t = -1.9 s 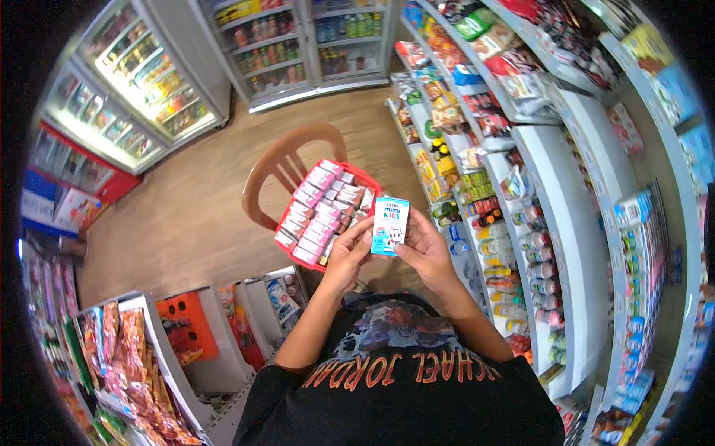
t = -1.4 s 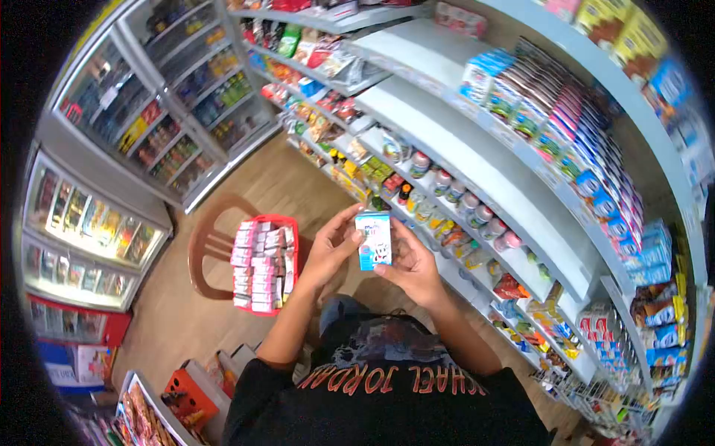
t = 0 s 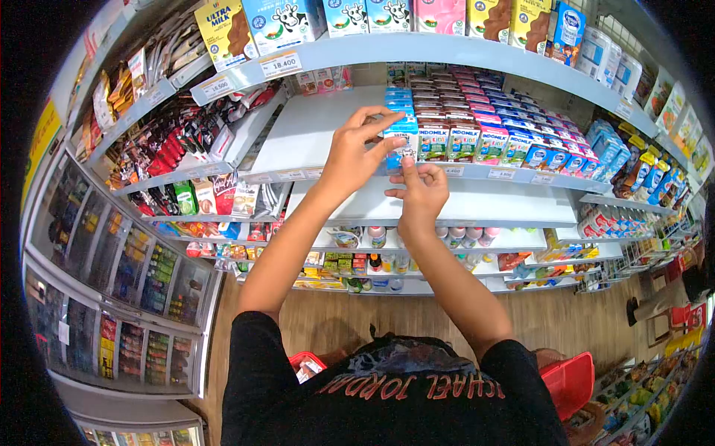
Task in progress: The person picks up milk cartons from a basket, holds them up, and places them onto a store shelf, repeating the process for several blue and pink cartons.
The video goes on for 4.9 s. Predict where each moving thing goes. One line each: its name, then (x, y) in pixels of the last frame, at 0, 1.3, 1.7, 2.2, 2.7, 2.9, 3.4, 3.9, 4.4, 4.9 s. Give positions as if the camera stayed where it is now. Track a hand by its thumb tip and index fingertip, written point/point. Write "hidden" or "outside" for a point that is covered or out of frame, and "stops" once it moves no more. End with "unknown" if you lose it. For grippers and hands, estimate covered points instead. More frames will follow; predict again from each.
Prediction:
left hand: (400, 142)/(404, 113) (384, 90)/(416, 101) (373, 71)/(413, 84) (390, 75)/(404, 82) (386, 78)/(400, 87) (376, 79)/(395, 87) (413, 112)/(410, 92) (431, 131)/(429, 109) (457, 135)/(456, 115) (469, 136)/(465, 117)
right hand: (408, 155)/(418, 166) (402, 157)/(409, 118) unknown

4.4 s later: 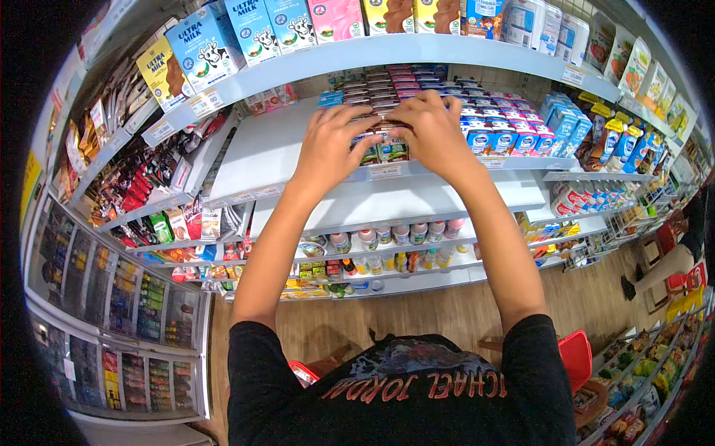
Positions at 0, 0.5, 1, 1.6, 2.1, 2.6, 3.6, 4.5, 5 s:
left hand: (377, 136)/(375, 116) (392, 135)/(387, 116) (426, 130)/(419, 102) (429, 132)/(423, 109) (399, 136)/(404, 118) (367, 128)/(364, 103) (358, 342)/(353, 341) (403, 402)/(397, 401) (443, 432)/(440, 431)
right hand: (398, 129)/(394, 115) (426, 129)/(422, 114) (462, 127)/(461, 111) (462, 129)/(460, 114) (434, 136)/(427, 119) (448, 158)/(446, 133) (481, 323)/(486, 325) (474, 297)/(473, 300) (430, 307)/(429, 306)

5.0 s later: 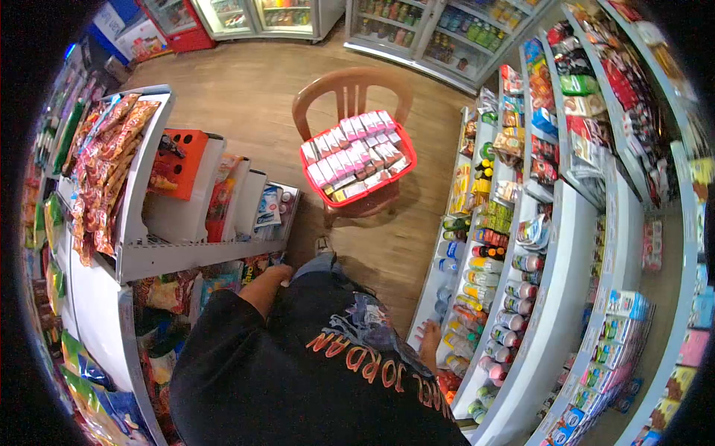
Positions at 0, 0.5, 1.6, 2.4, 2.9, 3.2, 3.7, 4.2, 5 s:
pink Ultra Mimi Kids milk carton: (362, 152) (362, 152) (364, 153) (368, 139) (329, 135) (314, 137) (377, 165) (526, 274) (638, 274)
left hand: (283, 280)/(284, 277) (294, 212)/(297, 218) (365, 159)/(372, 157) (360, 135)/(358, 133) (318, 135)/(320, 131) (294, 139)/(303, 133) (352, 164)/(365, 155) (517, 281)/(528, 260) (632, 274)/(645, 264)
right hand: (426, 320)/(426, 318) (405, 248)/(408, 242) (362, 142)/(362, 131) (380, 108)/(374, 104) (343, 102)/(338, 97) (326, 103)/(324, 97) (406, 149)/(408, 142) (552, 295)/(567, 284) (652, 287)/(661, 277)

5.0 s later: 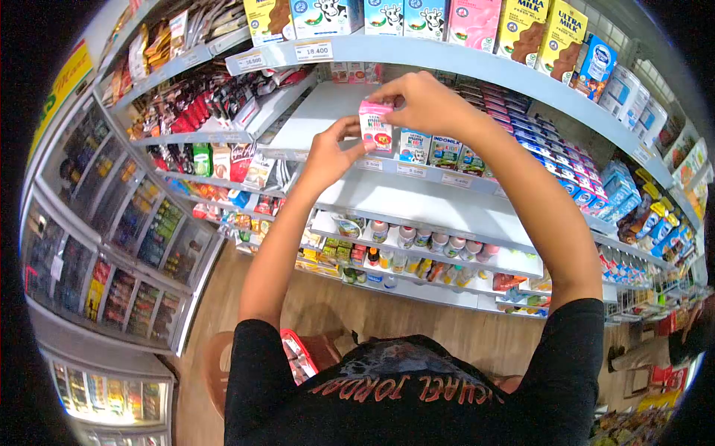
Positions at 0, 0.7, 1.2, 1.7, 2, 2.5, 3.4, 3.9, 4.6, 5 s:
pink Ultra Mimi Kids milk carton: (377, 126) (386, 137) stops
pink Ultra Mimi Kids milk carton: (287, 390) (287, 390) (287, 390) (287, 390) (287, 390) (287, 390) (287, 390) (285, 388) (283, 384) (267, 405)
left hand: (374, 144)/(364, 117) (381, 151)/(376, 128) (374, 147)/(374, 123) (347, 337)/(351, 335) (352, 343)/(353, 335) (374, 428)/(374, 426) (371, 443)/(371, 441) (304, 394)/(306, 389) (289, 398)/(289, 389) (272, 420)/(271, 412)
right hand: (387, 116)/(375, 97) (395, 127)/(386, 110) (404, 123)/(393, 100) (448, 361)/(451, 363) (457, 352)/(458, 355) (455, 301)/(453, 310) (335, 373)/(325, 365) (284, 387)/(274, 386) (271, 381)/(264, 378) (244, 394)/(244, 400)

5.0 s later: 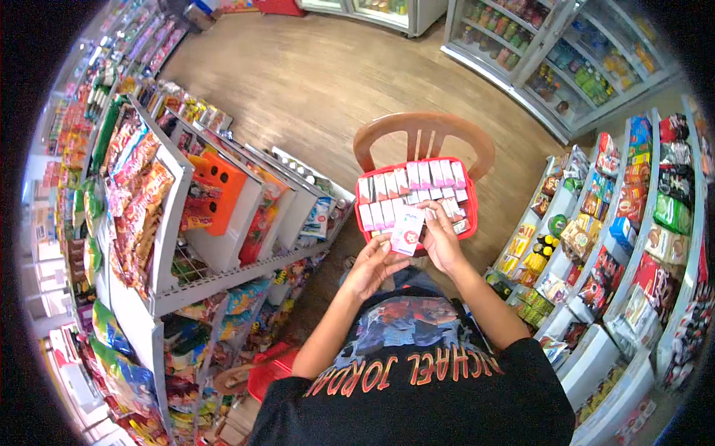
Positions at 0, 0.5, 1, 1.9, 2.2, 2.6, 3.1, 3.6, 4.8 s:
pink Ultra Mimi Kids milk carton: (407, 230) (369, 266) (372, 335) (448, 445) outside outside outside outside outside
left hand: (387, 240)/(396, 232) (351, 269)/(363, 258) (356, 318)/(368, 316) (439, 431)/(455, 420) outside outside outside outside (414, 276)/(413, 274)
right hand: (431, 210)/(421, 204) (402, 249)/(396, 238) (405, 337)/(406, 324) outside/(471, 442) outside outside outside outside (396, 374)/(397, 373)

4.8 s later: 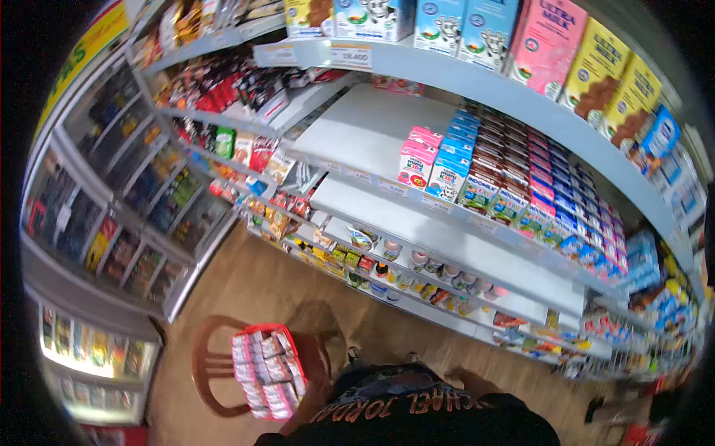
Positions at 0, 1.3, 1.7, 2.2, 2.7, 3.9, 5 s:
pink Ultra Mimi Kids milk carton: (272, 388) (272, 388) (272, 388) (271, 388) (276, 381) (271, 409) (396, 205)
left hand: (323, 376)/(323, 376) outside/(349, 445) (296, 425)/(299, 420) (280, 393)/(280, 386) (276, 386)/(276, 380) (271, 426)/(261, 414) (415, 215)/(412, 177)
right hand: (442, 366)/(444, 363) (381, 373)/(380, 370) (282, 383)/(275, 376) (270, 393)/(255, 389) (269, 382)/(256, 377) (270, 421)/(257, 402) (415, 228)/(416, 214)

